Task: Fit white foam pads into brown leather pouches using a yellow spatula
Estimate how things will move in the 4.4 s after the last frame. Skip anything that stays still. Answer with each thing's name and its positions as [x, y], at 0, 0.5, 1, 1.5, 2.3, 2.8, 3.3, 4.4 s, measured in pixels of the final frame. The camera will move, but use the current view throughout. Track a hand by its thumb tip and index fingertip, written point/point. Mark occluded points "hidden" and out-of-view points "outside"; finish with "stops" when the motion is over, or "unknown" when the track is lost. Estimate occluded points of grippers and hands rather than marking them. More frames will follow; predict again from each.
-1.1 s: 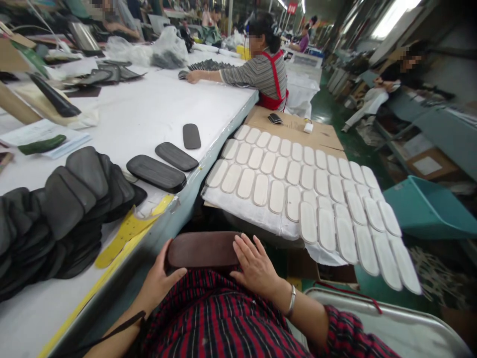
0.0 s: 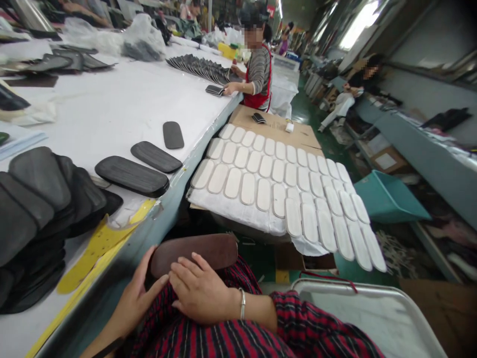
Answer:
brown leather pouch with closed base: [194, 255] [203, 252] [196, 252] [195, 251] [197, 251] [199, 249] stops
left hand: [164, 272]/[152, 246] [205, 272]/[206, 240] [209, 270]/[209, 243] [211, 266]/[211, 241] [211, 270]/[213, 231] [212, 270]/[215, 232] [214, 266]/[219, 241] [216, 244]/[213, 235]
right hand: [174, 305]/[170, 276] [235, 255]/[234, 239] [235, 252]/[237, 250] [226, 252]/[230, 253] [233, 248]/[242, 253] [234, 243]/[240, 250] [234, 245]/[241, 252] [231, 256]/[237, 240]

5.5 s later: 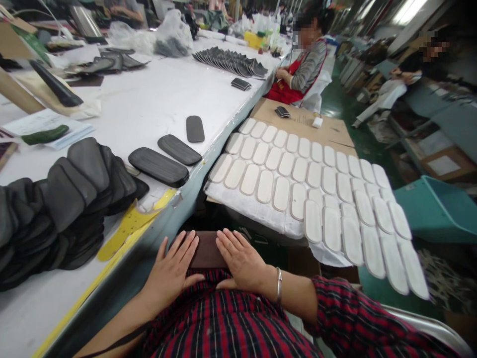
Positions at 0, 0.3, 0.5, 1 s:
left hand: [202, 273]/[200, 241] [198, 270]/[196, 240] [195, 278]/[194, 246] [173, 248]/[179, 236]
right hand: [216, 293]/[215, 243] [195, 292]/[197, 245] [237, 282]/[237, 243] [228, 276]/[234, 229]

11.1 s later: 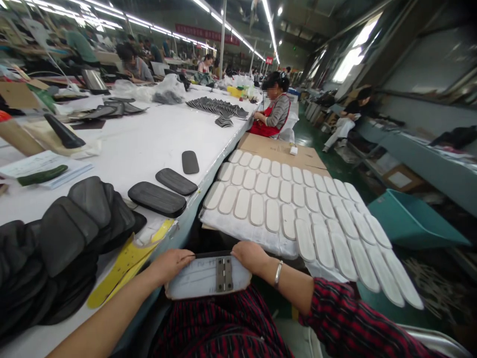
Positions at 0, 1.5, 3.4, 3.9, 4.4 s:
left hand: [197, 258]/[190, 266] [171, 283]/[170, 294] unknown
right hand: [232, 253]/[235, 259] [250, 274]/[253, 285] [252, 260]/[252, 278] [249, 269]/[255, 282] [248, 269]/[255, 282]

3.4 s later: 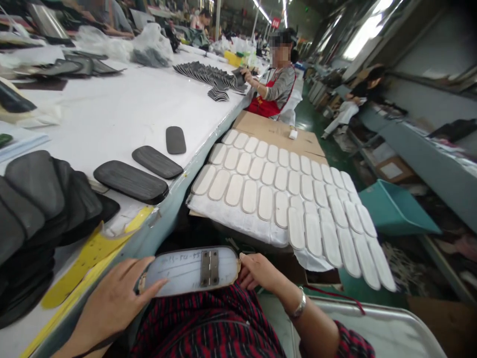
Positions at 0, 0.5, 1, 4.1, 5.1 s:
white oval foam pad: [297, 228] [297, 228] [297, 228] [282, 234] [191, 276]
right hand: [239, 254]/[237, 273] [233, 264]/[239, 277] [233, 263]/[240, 277] [284, 251]/[282, 233] [211, 260]/[204, 254]

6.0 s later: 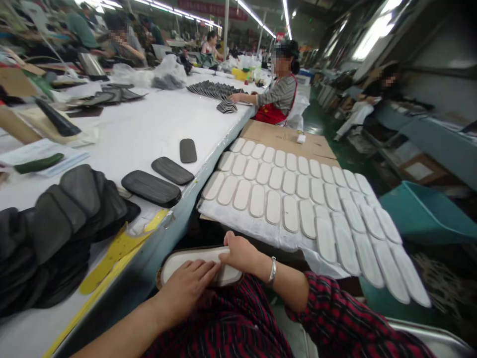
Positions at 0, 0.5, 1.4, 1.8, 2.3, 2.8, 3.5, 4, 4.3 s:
left hand: [206, 289]/[221, 267] [222, 310]/[236, 268] [221, 285]/[235, 269] [228, 302]/[236, 266] [230, 316]/[235, 268] [161, 265]/[158, 272] [180, 254]/[182, 237] [212, 253]/[224, 245] [216, 253]/[226, 248]
right hand: [224, 254]/[225, 243] [255, 240]/[256, 244] [247, 258]/[248, 266] [248, 260]/[247, 267] [239, 265]/[246, 265] [238, 261]/[245, 264] [242, 249]/[240, 243] [236, 249]/[228, 248] [237, 250]/[230, 254]

